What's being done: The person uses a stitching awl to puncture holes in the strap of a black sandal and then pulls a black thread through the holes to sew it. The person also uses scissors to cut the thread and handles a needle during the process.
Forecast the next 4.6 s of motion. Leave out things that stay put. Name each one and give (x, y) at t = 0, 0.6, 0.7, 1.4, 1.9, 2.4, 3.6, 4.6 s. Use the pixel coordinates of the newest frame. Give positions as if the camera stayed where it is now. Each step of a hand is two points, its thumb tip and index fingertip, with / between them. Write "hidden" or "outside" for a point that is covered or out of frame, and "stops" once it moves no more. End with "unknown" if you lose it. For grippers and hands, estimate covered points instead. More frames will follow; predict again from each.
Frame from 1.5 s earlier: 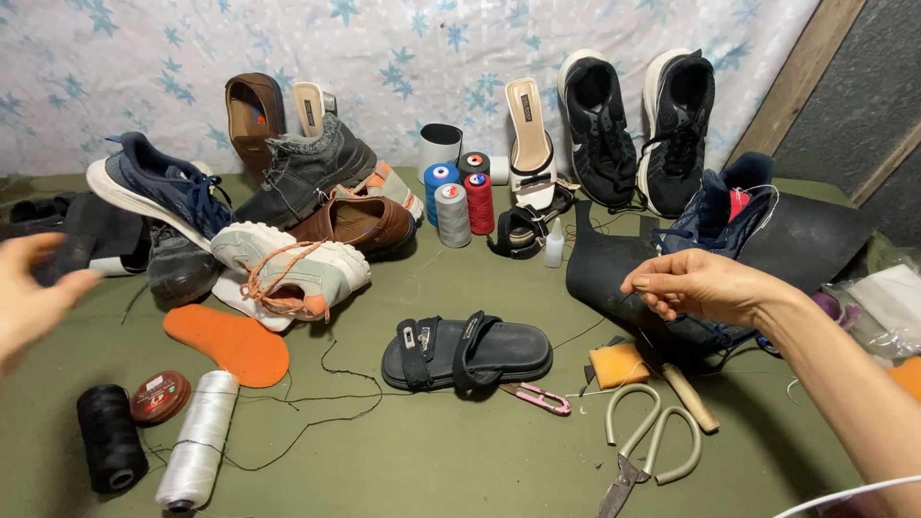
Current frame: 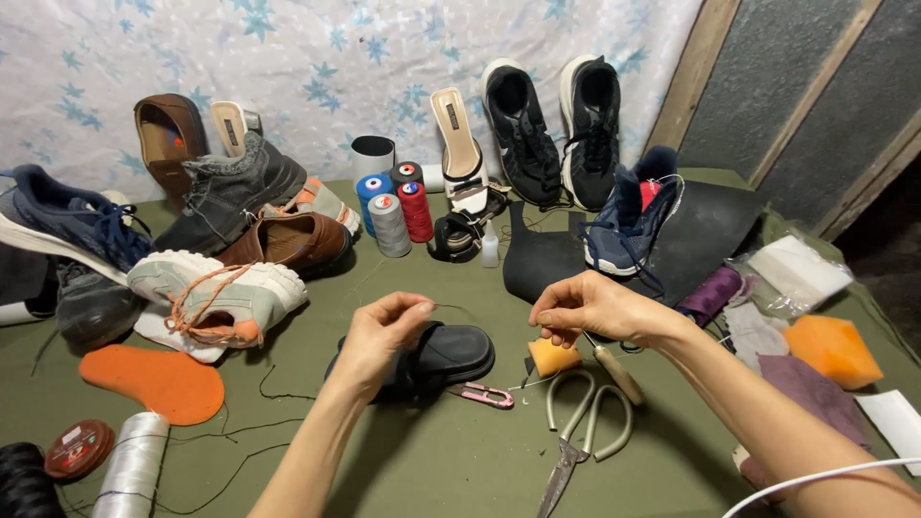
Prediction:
black thread: (468, 312) (411, 318) (415, 321) (425, 350) (470, 380) (483, 351) (483, 328) (270, 398)
left hand: (431, 308)/(432, 304) (394, 320)/(397, 317) (395, 324)/(398, 321) (411, 363)/(413, 368) (445, 397)/(446, 405) (379, 389)/(389, 382) (471, 340)/(468, 297) (401, 312)/(405, 295)
right hand: (539, 321)/(535, 323) (614, 348)/(604, 353) (621, 353)/(610, 356) (779, 230)/(766, 207) (479, 415)/(479, 427) (535, 349)/(531, 350) (486, 328)/(484, 332) (604, 378)/(617, 354)

